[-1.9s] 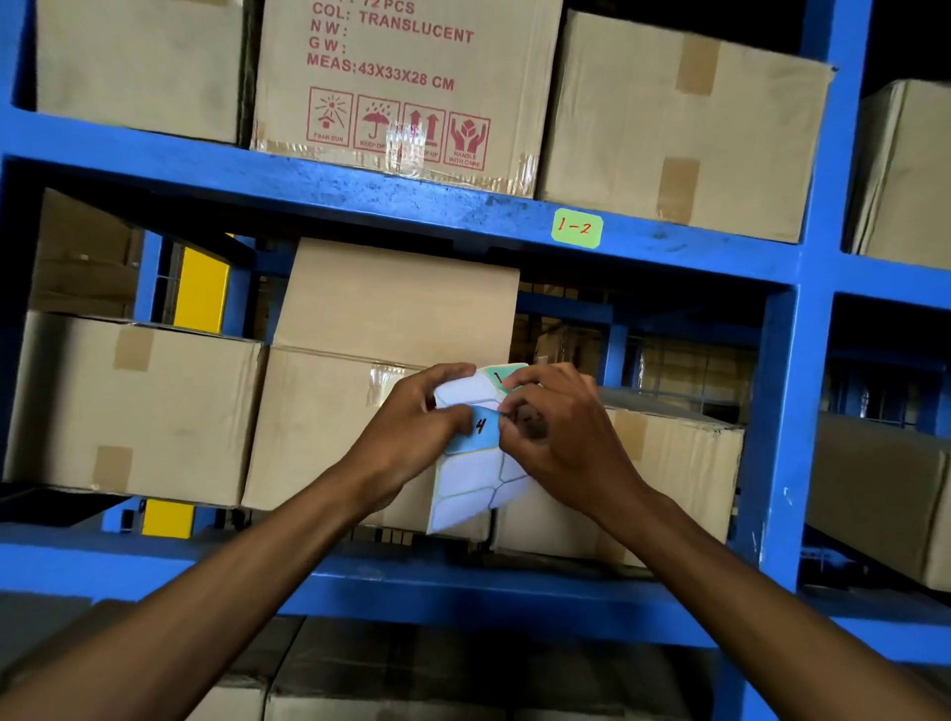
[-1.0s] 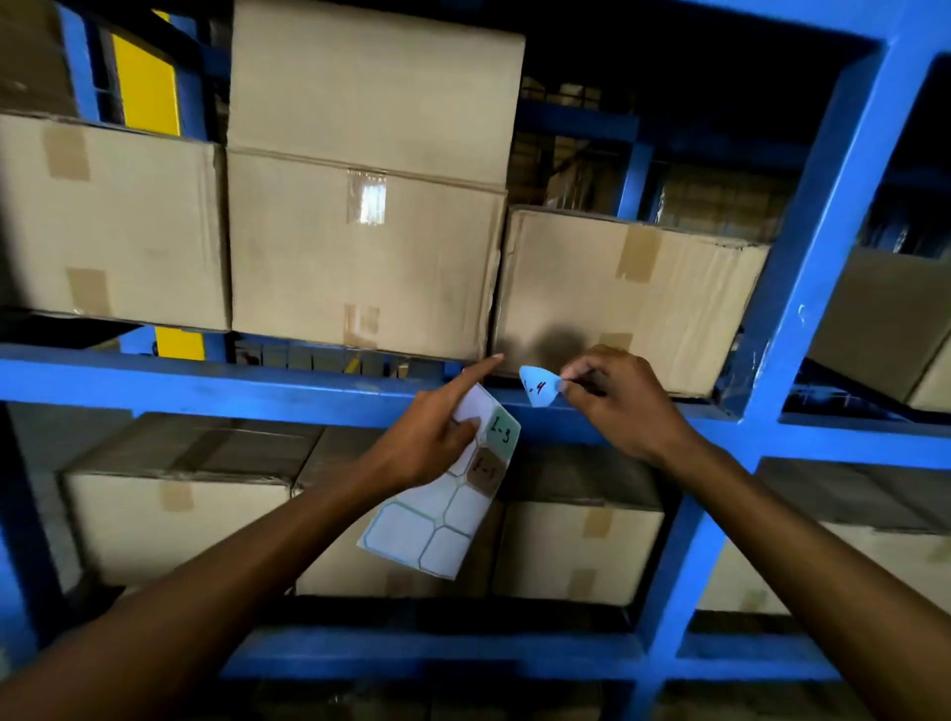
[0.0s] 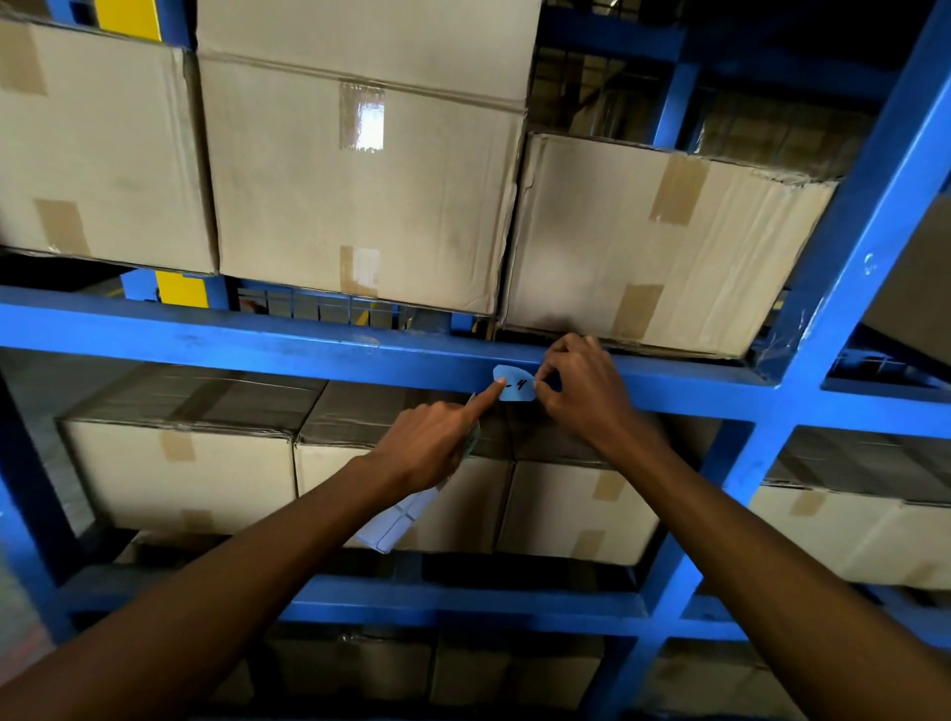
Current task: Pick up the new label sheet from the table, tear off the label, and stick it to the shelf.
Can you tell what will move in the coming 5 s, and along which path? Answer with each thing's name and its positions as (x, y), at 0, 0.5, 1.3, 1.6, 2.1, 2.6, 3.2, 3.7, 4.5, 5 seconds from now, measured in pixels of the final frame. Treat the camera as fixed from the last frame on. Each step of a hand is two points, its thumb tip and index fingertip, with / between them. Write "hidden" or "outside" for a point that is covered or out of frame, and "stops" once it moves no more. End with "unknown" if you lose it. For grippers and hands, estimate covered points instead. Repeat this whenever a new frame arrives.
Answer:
white label backing sheet: (416, 495) (389, 503) (370, 516) hidden hidden hidden (564, 479) (926, 444) outside outside
green label marked 1-3: hidden hidden hidden hidden hidden hidden (613, 420) outside outside outside
tan label marked 1-5: hidden hidden hidden hidden hidden hidden (605, 463) outside outside outside
left hand: (467, 435)/(500, 365) (457, 424)/(491, 357) (452, 423)/(489, 356) (438, 418)/(493, 361) (436, 428)/(499, 373) (412, 423)/(472, 376) (572, 406)/(557, 317) (936, 375)/(900, 266) outside outside
right hand: (537, 377)/(539, 373) (532, 371)/(535, 368) (534, 368)/(551, 372) (546, 371)/(560, 375) (524, 396)/(570, 371) (526, 384)/(572, 371) (644, 365)/(653, 376) outside outside outside

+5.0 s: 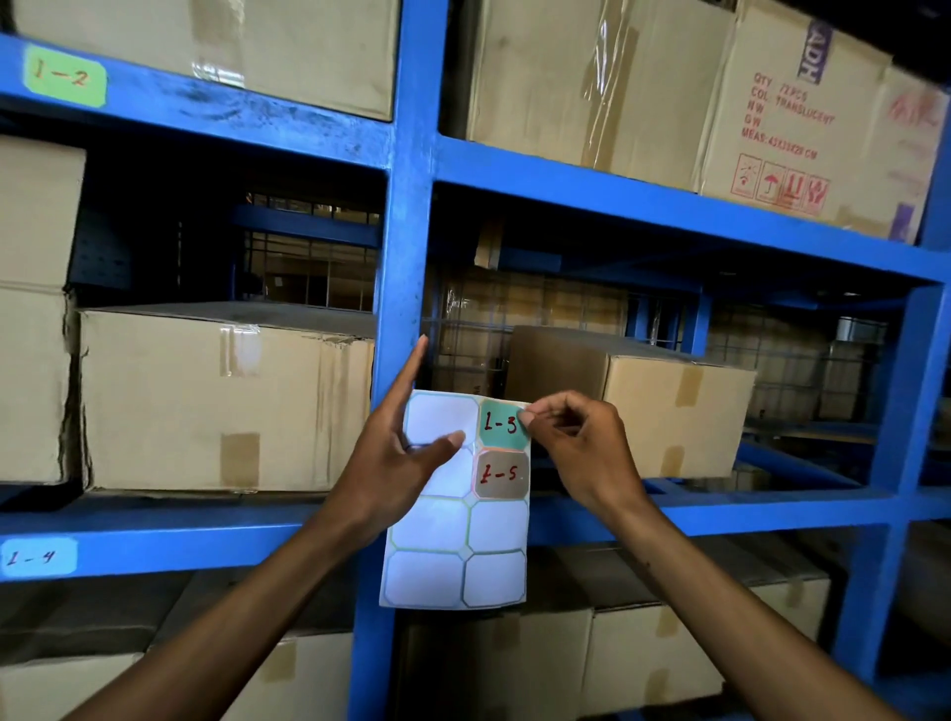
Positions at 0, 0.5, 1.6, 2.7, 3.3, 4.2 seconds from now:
white label backing sheet: (464, 500) (462, 462) (567, 417) (572, 403) (554, 398) (573, 311)
green label marked 1-3: (504, 425) (509, 405) (596, 363) (591, 349) (603, 330) (644, 201)
tan label marked 1-5: (502, 474) (499, 446) (604, 393) (606, 376) (570, 382) (593, 308)
left hand: (463, 430)/(427, 335) (471, 408)/(462, 320) (583, 375)/(596, 301) (575, 363)/(612, 287) (549, 365)/(571, 288) (595, 261)/(663, 187)
right hand: (527, 411)/(529, 421) (533, 399)/(532, 412) (590, 353)/(587, 371) (590, 345)/(606, 350) (611, 325)/(609, 310) (642, 191)/(646, 171)

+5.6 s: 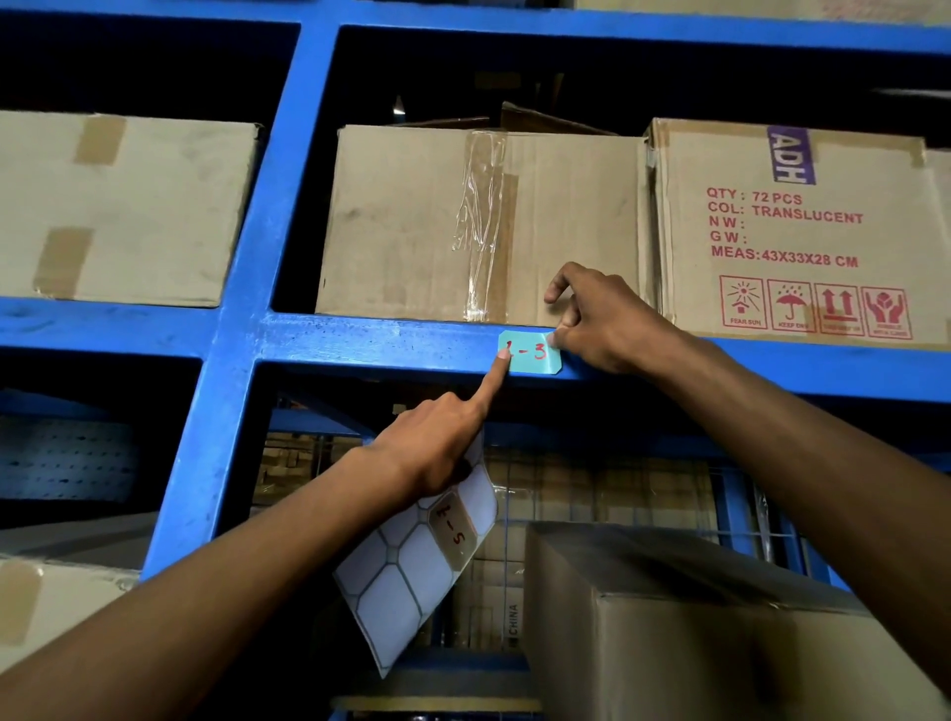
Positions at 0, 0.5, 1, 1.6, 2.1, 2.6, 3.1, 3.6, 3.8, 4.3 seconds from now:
white label backing sheet: (416, 546) (410, 544) (404, 514) (429, 590) (533, 577) (537, 585) (446, 632) outside outside outside
tan label marked 1-5: (452, 529) (446, 529) (443, 508) (471, 567) (563, 521) (578, 522) (525, 565) outside outside outside
left hand: (455, 449)/(502, 336) (455, 445)/(504, 336) (462, 439)/(504, 315) (469, 485)/(501, 371) (497, 468)/(466, 391) (506, 452)/(493, 362) (421, 498)/(446, 482) (388, 661)/outside outside outside
right hand: (551, 336)/(546, 304) (556, 332)/(552, 298) (575, 363)/(540, 317) (616, 453)/(580, 395) (593, 520)/(579, 479) (594, 540)/(550, 464) (547, 561)/(538, 561) outside/(441, 680) outside outside

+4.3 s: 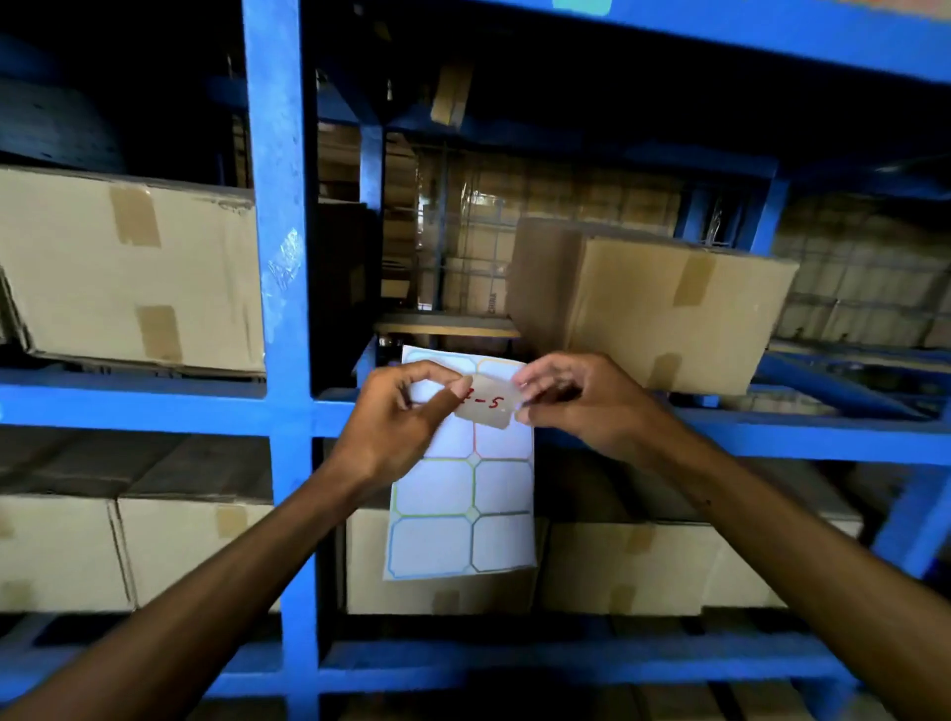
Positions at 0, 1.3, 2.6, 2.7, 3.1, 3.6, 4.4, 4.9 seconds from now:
white label backing sheet: (468, 467) (426, 527) (420, 534) (420, 536) (419, 535) (407, 533) (402, 540) (467, 631)
tan label marked 1-5: (487, 401) (527, 433) (528, 431) (529, 431) (530, 431) (530, 430) (508, 430) (508, 430)
left hand: (467, 380)/(474, 390) (485, 456)/(504, 404) (488, 462)/(507, 407) (487, 461)/(507, 407) (486, 464)/(507, 409) (476, 474)/(506, 419) (442, 485)/(469, 419) (443, 563)/(454, 465)
right hand: (519, 419)/(512, 383) (546, 422)/(541, 426) (540, 426)/(540, 424) (540, 425)/(543, 420) (540, 427)/(555, 401) (556, 424)/(563, 402) (519, 445)/(531, 401) (523, 617)/(517, 590)

